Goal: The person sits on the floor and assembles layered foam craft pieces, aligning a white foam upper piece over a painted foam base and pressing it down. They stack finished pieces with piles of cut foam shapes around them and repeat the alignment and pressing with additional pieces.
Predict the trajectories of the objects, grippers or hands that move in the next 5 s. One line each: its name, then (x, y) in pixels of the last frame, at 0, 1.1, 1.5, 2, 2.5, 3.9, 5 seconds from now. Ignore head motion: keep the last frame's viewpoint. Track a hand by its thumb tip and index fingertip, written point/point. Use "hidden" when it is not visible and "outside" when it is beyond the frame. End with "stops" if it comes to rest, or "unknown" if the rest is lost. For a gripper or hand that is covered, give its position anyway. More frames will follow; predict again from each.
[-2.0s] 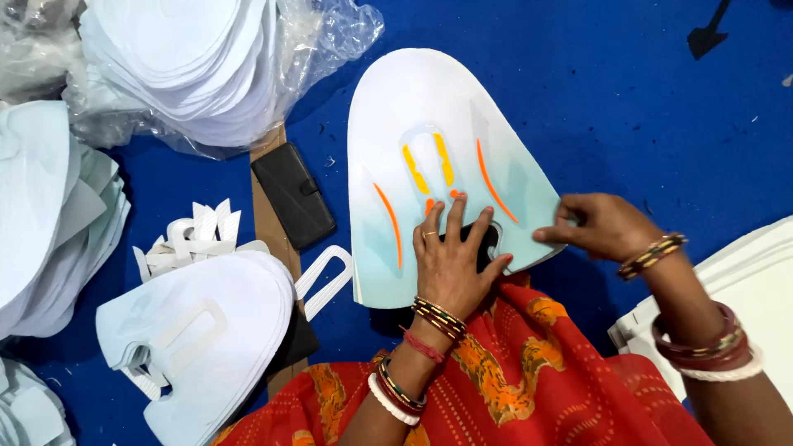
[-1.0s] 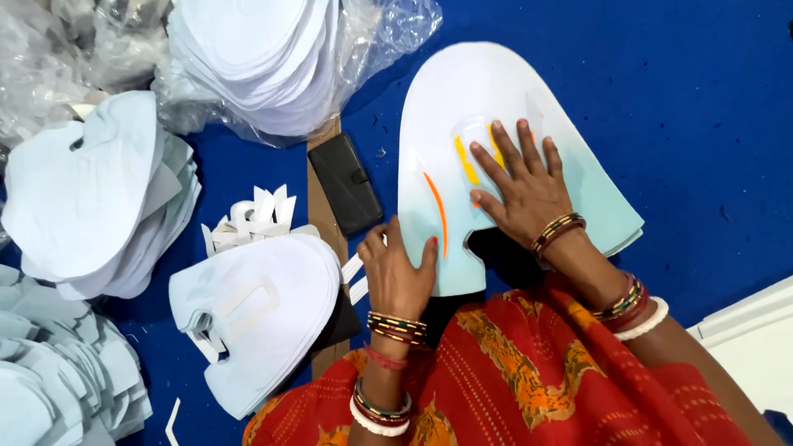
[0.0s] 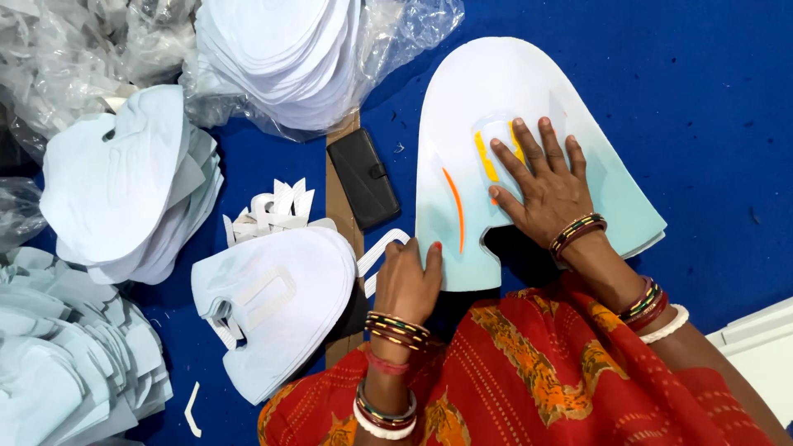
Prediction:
left hand: (438, 246)/(420, 258) (416, 233)/(401, 234) (425, 232)/(414, 227) (413, 231)/(427, 234) (455, 275)/(454, 263) (505, 172)/(462, 132) (465, 163)/(425, 139)
right hand: (494, 191)/(497, 143) (447, 273)/(449, 264) (452, 225)/(465, 223) (450, 265)/(444, 252) (487, 183)/(476, 165) (507, 190)/(504, 138) outside

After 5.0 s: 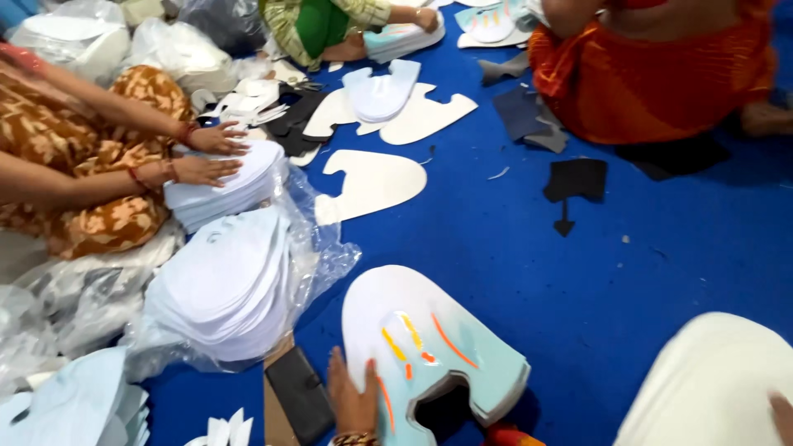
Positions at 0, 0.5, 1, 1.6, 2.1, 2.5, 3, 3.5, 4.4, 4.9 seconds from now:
cream foam backing sheet: (719, 396) (677, 368) (595, 312) (409, 345) (391, 358) (391, 358) (391, 358) (391, 358) (414, 398) (418, 357)
white and teal printed shoe upper: outside outside outside outside outside outside outside outside (406, 331) (393, 343)
left hand: (372, 363)/(335, 349) (358, 386)/(332, 362) (354, 396)/(332, 369) outside outside outside outside outside (376, 435)/(332, 393) (420, 428)/(343, 372)

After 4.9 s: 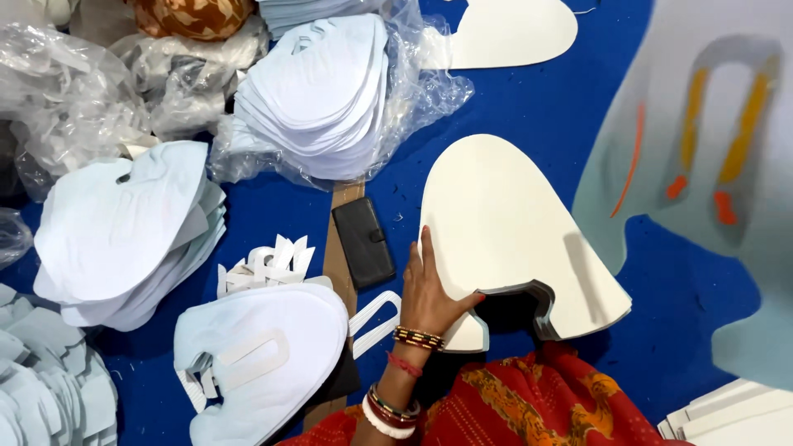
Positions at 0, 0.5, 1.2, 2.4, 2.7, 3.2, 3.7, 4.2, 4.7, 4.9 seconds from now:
cream foam backing sheet: (506, 235) (443, 331) stops
white and teal printed shoe upper: (554, 198) (533, 208) (493, 221) (498, 225) (503, 224) (504, 226) (506, 226) (517, 226) (510, 230) (509, 237)
left hand: (483, 301)/(420, 228) (442, 275)/(436, 232) (433, 267)/(429, 253) (440, 266)/(424, 254) (462, 275)/(472, 241) (500, 305)/(533, 264) (540, 310)/(533, 267) (555, 318)/(545, 264) (521, 304)/(506, 260) (436, 294)/(408, 266)

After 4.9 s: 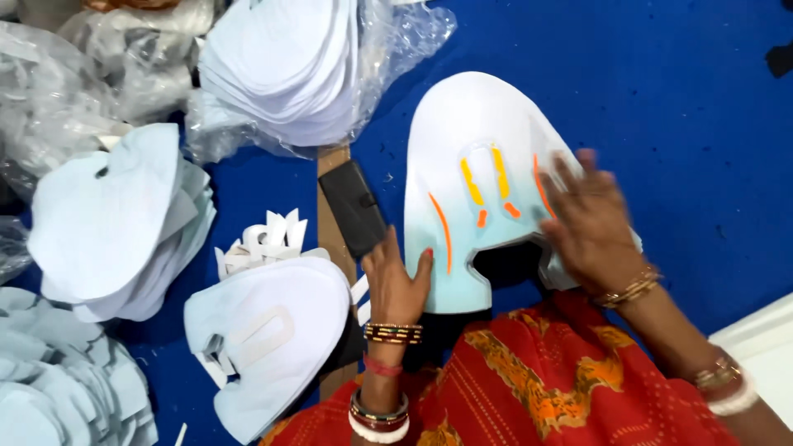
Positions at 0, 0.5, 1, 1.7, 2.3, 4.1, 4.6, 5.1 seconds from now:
white and teal printed shoe upper: (493, 183) (488, 180) (488, 179) (488, 179) (494, 181) (483, 171) (448, 139) (498, 174)
cream foam backing sheet: (768, 359) (768, 359) (768, 359) (768, 359) (768, 359) (768, 359) outside outside
left hand: (430, 251)/(399, 224) (445, 267)/(401, 228) (441, 273)/(434, 263) (442, 288)/(419, 289) (484, 226)/(439, 185) (449, 189)/(422, 176) unknown
right hand: (546, 219)/(547, 168) (478, 218)/(472, 174) (479, 217)/(475, 174) (479, 218)/(473, 174) (513, 180)/(531, 133) (470, 224)/(459, 195) outside outside

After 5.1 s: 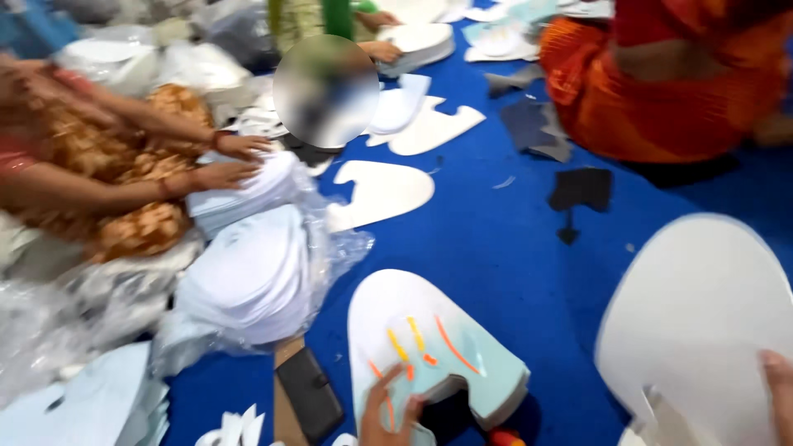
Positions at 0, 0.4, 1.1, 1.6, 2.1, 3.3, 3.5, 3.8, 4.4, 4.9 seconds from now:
white and teal printed shoe upper: (415, 347) (469, 378) hidden hidden hidden hidden hidden hidden hidden hidden
cream foam backing sheet: (696, 328) (384, 326) (403, 363) (411, 344) (411, 344) (411, 344) (411, 344) (411, 344) (411, 344) hidden
white and teal printed shoe upper: outside outside outside outside outside outside outside outside (364, 352) (380, 344)
left hand: (420, 403)/(400, 369) (399, 417)/(388, 369) (355, 414)/(319, 399) outside outside outside outside outside (350, 401)/(340, 368) (384, 401)/(353, 376)
right hand: (712, 366)/(740, 354) (470, 353)/(471, 299) (465, 323)/(473, 298) outside outside outside outside outside/(250, 398) (460, 331)/(477, 309) (459, 341)/(462, 328)

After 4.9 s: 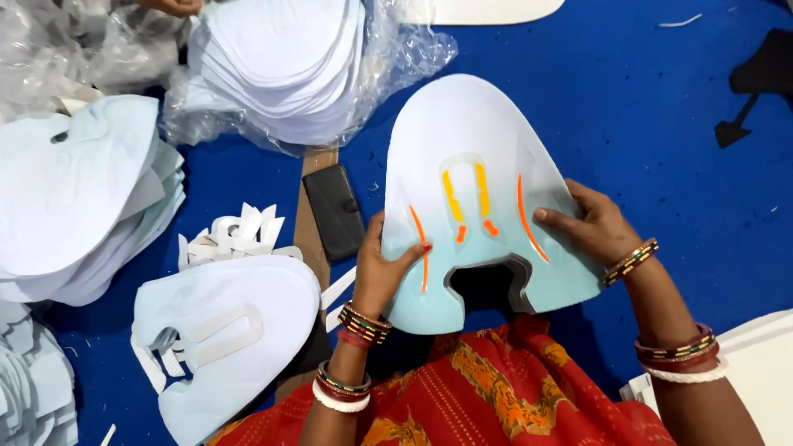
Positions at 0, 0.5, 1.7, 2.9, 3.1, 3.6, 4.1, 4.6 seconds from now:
white and teal printed shoe upper: (476, 198) (476, 196) (481, 202) (497, 198) (501, 198) (499, 199) (492, 205) (491, 203)
left hand: (429, 247)/(400, 211) (435, 244)/(401, 209) (438, 248)/(398, 212) (537, 282)/(526, 246) (545, 289)/(536, 242) (523, 285)/(528, 247) (432, 262)/(392, 227) (424, 287)/(391, 262)
right hand: (536, 215)/(541, 200) (537, 212)/(540, 197) (533, 215)/(552, 188) (568, 281)/(559, 255) (567, 281)/(565, 256) (510, 279)/(527, 228) (554, 243)/(567, 197) (467, 248)/(469, 201)

